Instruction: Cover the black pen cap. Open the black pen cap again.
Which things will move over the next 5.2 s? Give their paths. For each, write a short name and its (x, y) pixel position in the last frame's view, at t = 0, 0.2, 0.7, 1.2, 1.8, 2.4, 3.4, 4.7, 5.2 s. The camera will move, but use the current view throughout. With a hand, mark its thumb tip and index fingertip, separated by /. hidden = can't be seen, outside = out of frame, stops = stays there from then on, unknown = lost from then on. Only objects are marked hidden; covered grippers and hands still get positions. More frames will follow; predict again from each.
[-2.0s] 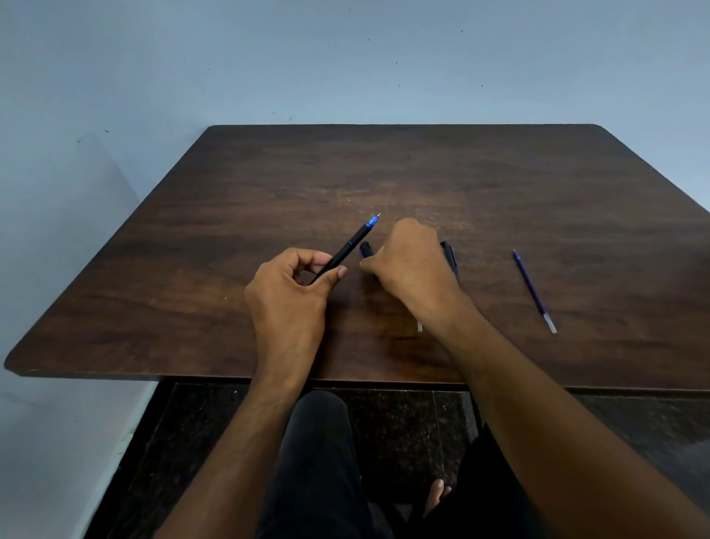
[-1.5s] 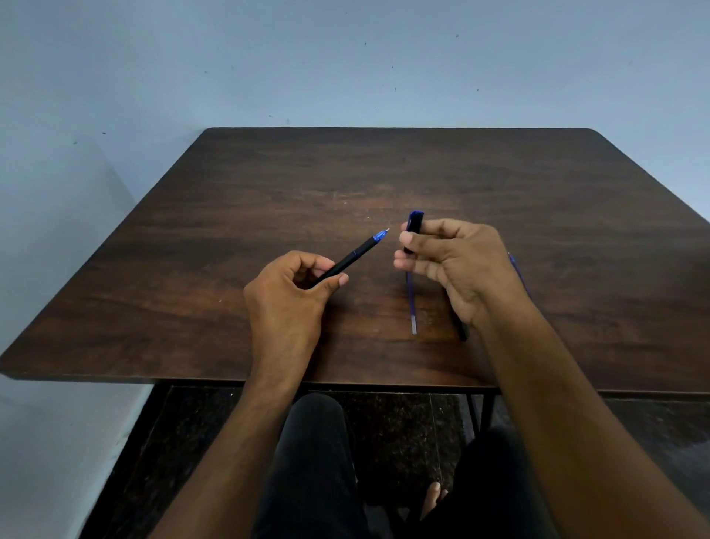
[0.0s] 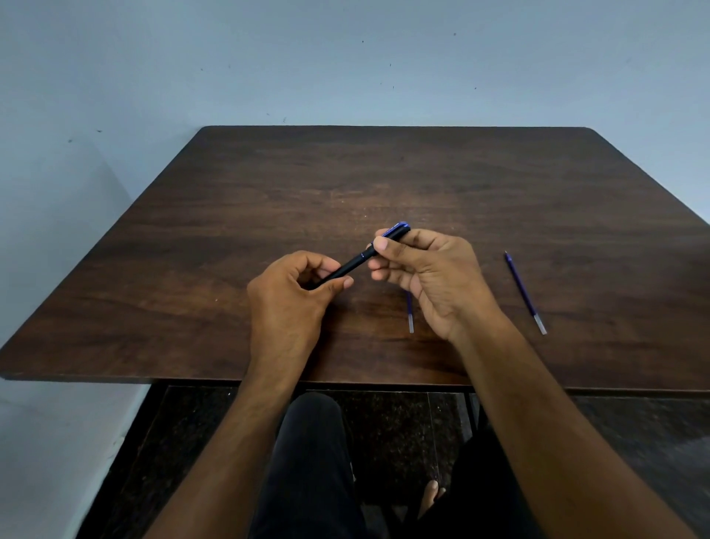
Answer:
black pen: (345, 269) (343, 270) (343, 269) (346, 275) (345, 274) (355, 264) (317, 297) hidden hidden
black pen cap with blue clip: (388, 237) (385, 239) (385, 239) (386, 245) (383, 243) (387, 231) (321, 264) hidden (324, 264)
black pen body: (448, 311) (448, 311) (448, 311) (448, 311) (448, 311) (448, 311) (448, 311) (448, 311) (496, 299)
black pen cap with blue clip: (440, 257) (440, 257) (440, 257) (440, 257) (440, 257) (440, 257) (440, 257) (440, 257) (433, 234)
left hand: (353, 279)/(338, 264) (353, 278)/(338, 265) (349, 278)/(342, 258) (348, 281)/(341, 263) (349, 281)/(343, 257) (357, 265)/(353, 252) (328, 274)/(320, 285) (397, 259)/(395, 260) (411, 257)/(409, 256)
right hand: (377, 245)/(376, 241) (372, 250)/(373, 243) (369, 246)/(370, 248) (369, 253)/(369, 258) (365, 252)/(366, 257) (370, 241)/(379, 244) (332, 272)/(333, 274) (422, 270)/(461, 274) (438, 261)/(450, 275)

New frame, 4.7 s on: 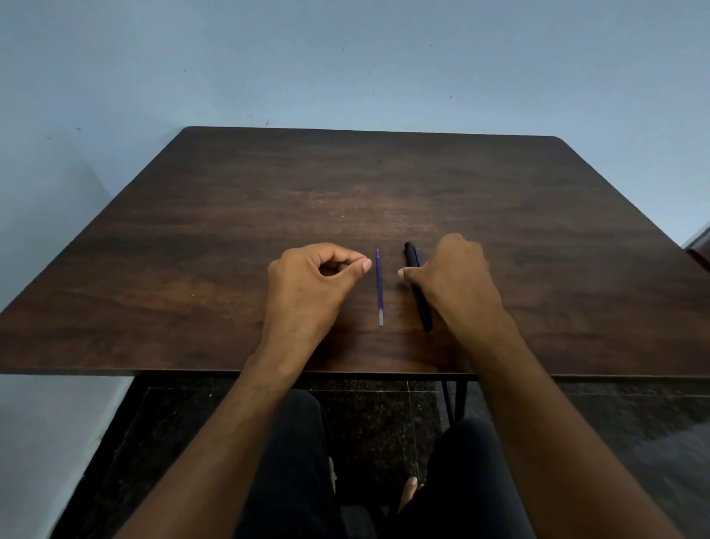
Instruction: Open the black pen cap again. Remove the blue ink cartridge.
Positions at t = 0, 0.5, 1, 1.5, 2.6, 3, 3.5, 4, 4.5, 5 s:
black pen body: (422, 300) (428, 290) (423, 292) (422, 273) (408, 263) (428, 285) (470, 301) (474, 305) (457, 302) (443, 305)
black pen cap with blue clip: (412, 256) (404, 235) (388, 233) (390, 225) (396, 233) (406, 234) (433, 258) (442, 269) (463, 259) (463, 259)
black and blue pen grip tip: hidden hidden hidden hidden hidden hidden (444, 257) (448, 258) (431, 247) (412, 245)
left hand: (368, 258)/(366, 259) (381, 257)/(380, 256) (395, 237)/(393, 245) (394, 229)/(390, 231) (392, 237)/(394, 237) (396, 235)/(398, 238) (425, 249)/(408, 255) (428, 247)/(403, 258) (423, 248)/(430, 256) (406, 243)/(416, 241)
right hand: (395, 270)/(430, 273) (408, 261)/(420, 274) (403, 250)/(390, 265) (403, 239)/(387, 261) (402, 244)/(387, 262) (425, 268)/(399, 276) (459, 276)/(438, 282) (457, 275)/(440, 283) (442, 273)/(420, 273) (425, 274)/(406, 276)

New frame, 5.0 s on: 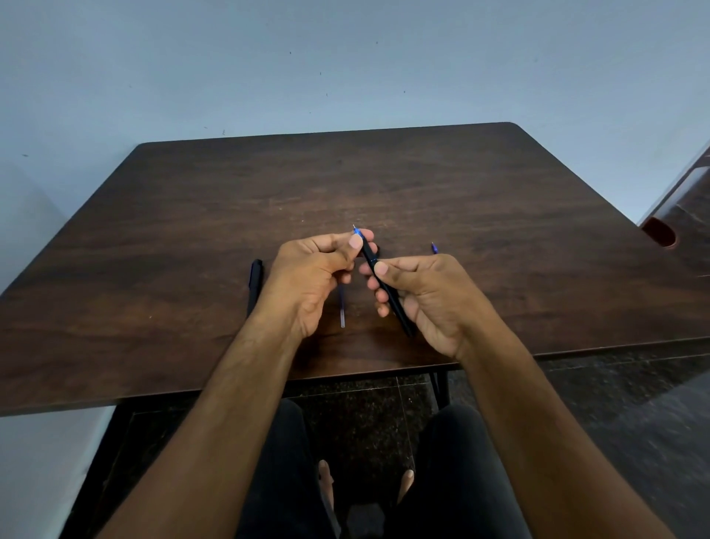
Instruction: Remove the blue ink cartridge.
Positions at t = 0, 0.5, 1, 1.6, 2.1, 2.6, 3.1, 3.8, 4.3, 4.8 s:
black pen body: (395, 300) (394, 303) (394, 297) (395, 297) (393, 297) (392, 298) (391, 299) (391, 299) (392, 300) (412, 305)
black and blue pen grip tip: (364, 243) (359, 245) (360, 237) (364, 239) (360, 238) (356, 237) (357, 238) (353, 236) (351, 232) (356, 220)
left hand: (358, 242)/(368, 239) (358, 241)/(362, 243) (362, 239)/(371, 233) (353, 239)/(371, 228) (365, 233)/(368, 232) (374, 226)/(359, 241) (367, 235)/(358, 236) (368, 227)/(355, 243) (364, 221)/(356, 230) (365, 205)/(358, 219)
right hand: (378, 271)/(362, 275) (372, 272)/(360, 274) (375, 266)/(363, 269) (377, 267)/(365, 269) (374, 267)/(363, 268) (370, 268)/(360, 267) (371, 269)/(361, 266) (365, 269)/(358, 262) (363, 271)/(358, 262) (385, 276)/(379, 265)

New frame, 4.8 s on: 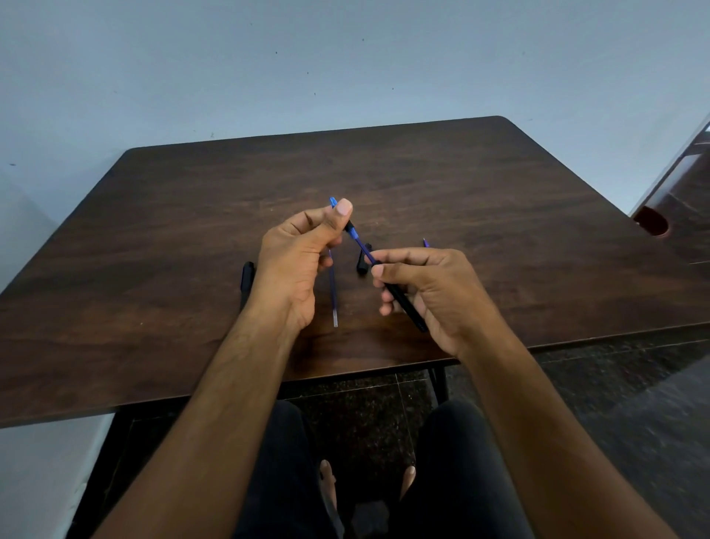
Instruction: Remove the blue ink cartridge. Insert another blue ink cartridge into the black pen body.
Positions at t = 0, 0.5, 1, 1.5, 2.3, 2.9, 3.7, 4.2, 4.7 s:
black pen body: (404, 302) (421, 299) (428, 296) (416, 300) (378, 288) (380, 276) (378, 274) (371, 271) (360, 269)
black and blue pen grip tip: (344, 219) (357, 237) (374, 279) (373, 285) (372, 295) stops
blue ink cartridge: (365, 250) (385, 242) (403, 236) (403, 239) (412, 231) (433, 229) (460, 267) (454, 268) (445, 275)
left hand: (352, 204)/(346, 218) (368, 229)/(353, 223) (391, 285)/(369, 280) (392, 281)/(367, 280) (393, 258)/(384, 259) (395, 274)/(388, 260) (391, 275)/(385, 263) (382, 269)/(378, 260) (367, 267)/(363, 257)
right hand: (375, 275)/(369, 264) (396, 270)/(389, 262) (410, 262)/(403, 258) (406, 261)/(400, 260) (396, 253)/(395, 252) (424, 234)/(416, 242) (447, 248)/(450, 261) (435, 252)/(443, 262) (436, 251)/(447, 265)

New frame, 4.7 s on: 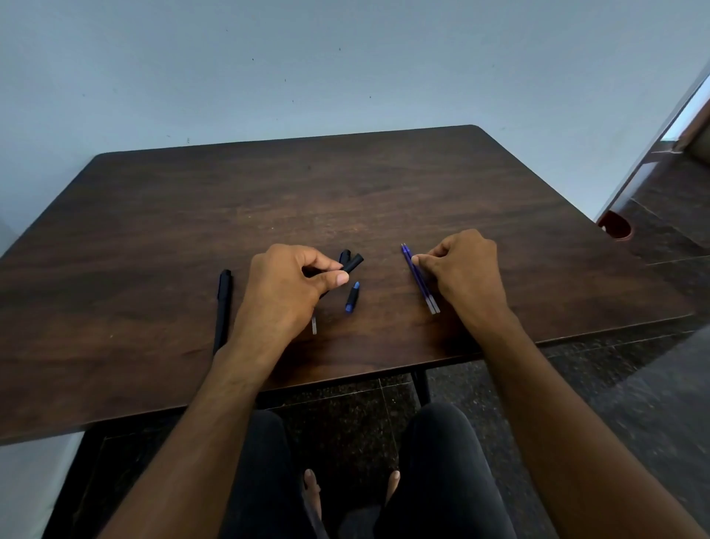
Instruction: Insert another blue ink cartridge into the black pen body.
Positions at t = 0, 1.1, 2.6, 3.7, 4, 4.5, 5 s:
black pen body: (338, 275) (267, 285) (273, 267) (278, 263) (281, 264) (285, 265) (281, 271)
blue ink cartridge: (314, 323) (314, 323) (337, 217) (295, 238) (297, 239) (303, 240) (307, 244)
left hand: (345, 272)/(341, 263) (275, 275)/(274, 279) (274, 267)/(278, 256) (282, 262)/(282, 248) (286, 263)/(288, 250) (292, 266)/(293, 250) (287, 272)/(286, 254)
right hand: (414, 255)/(424, 269) (299, 282)/(320, 277) (360, 208)/(357, 219) (323, 221)/(325, 235) (321, 224)/(323, 233) (322, 225)/(329, 237) (335, 281)/(370, 289)

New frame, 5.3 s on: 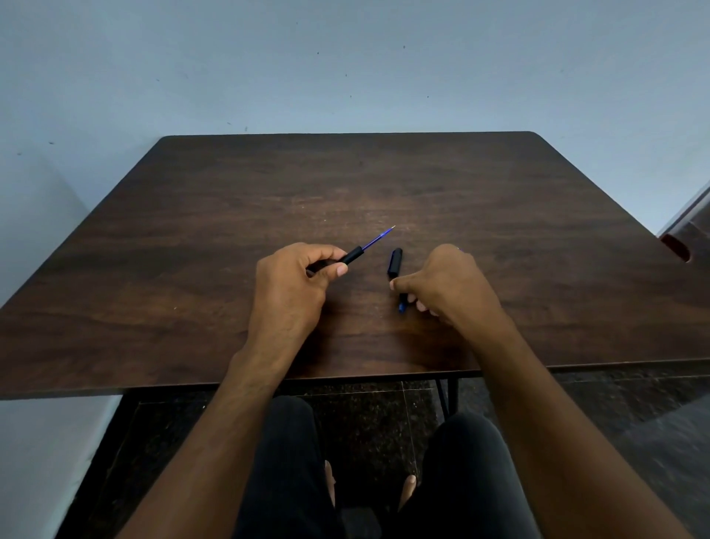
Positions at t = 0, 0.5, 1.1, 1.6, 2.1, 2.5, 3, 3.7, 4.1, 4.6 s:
black pen body: (337, 263) (342, 266) (347, 265) stops
black and blue pen grip tip: (403, 299) (427, 233) (427, 231) (400, 241) stops
left hand: (342, 265)/(343, 248) (344, 271)/(351, 260) (347, 270)/(355, 260) (354, 267)/(362, 260) stops
right hand: (394, 284)/(413, 298) (418, 237)/(413, 244) (413, 236)/(408, 240) (391, 247)/(386, 249) (390, 247)/(382, 248) (384, 246)/(386, 255) (392, 248)/(388, 247) (391, 244)/(389, 249) (396, 247)/(392, 241) (399, 242)/(395, 244)

